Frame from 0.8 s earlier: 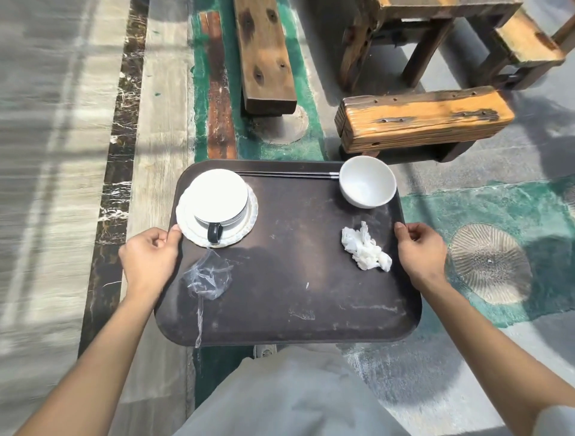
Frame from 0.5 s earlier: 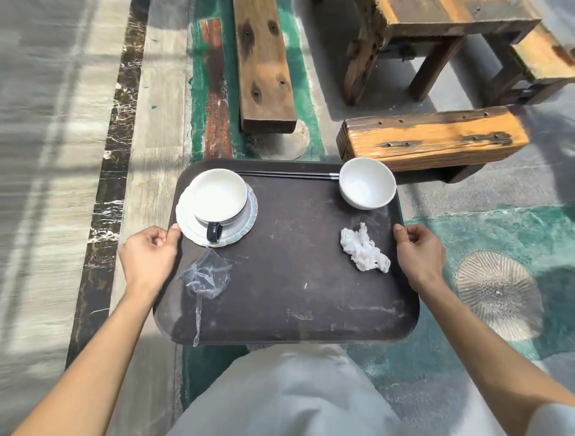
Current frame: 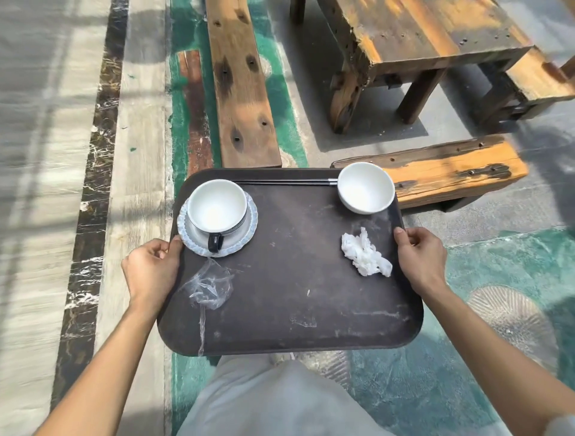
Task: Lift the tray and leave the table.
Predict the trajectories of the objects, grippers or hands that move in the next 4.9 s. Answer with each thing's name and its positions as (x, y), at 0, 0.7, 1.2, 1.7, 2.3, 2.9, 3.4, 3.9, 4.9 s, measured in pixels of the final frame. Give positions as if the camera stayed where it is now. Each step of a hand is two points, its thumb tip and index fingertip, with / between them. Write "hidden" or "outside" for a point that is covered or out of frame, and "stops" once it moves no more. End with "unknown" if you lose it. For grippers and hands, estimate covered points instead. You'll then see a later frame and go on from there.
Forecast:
dark brown serving tray with dishes: (290, 261) (299, 113) (327, 64) (356, 23) outside outside outside outside (389, 11)
left hand: (177, 235)/(173, 261) (220, 80)/(212, 98) (259, 37)/(256, 49) outside/(287, 8) outside outside outside outside outside
right hand: (398, 227)/(399, 239) (387, 106)/(386, 117) (401, 53)/(400, 65) (424, 16)/(422, 28) outside outside outside (422, 19)/(419, 20) (416, 35)/(411, 40)

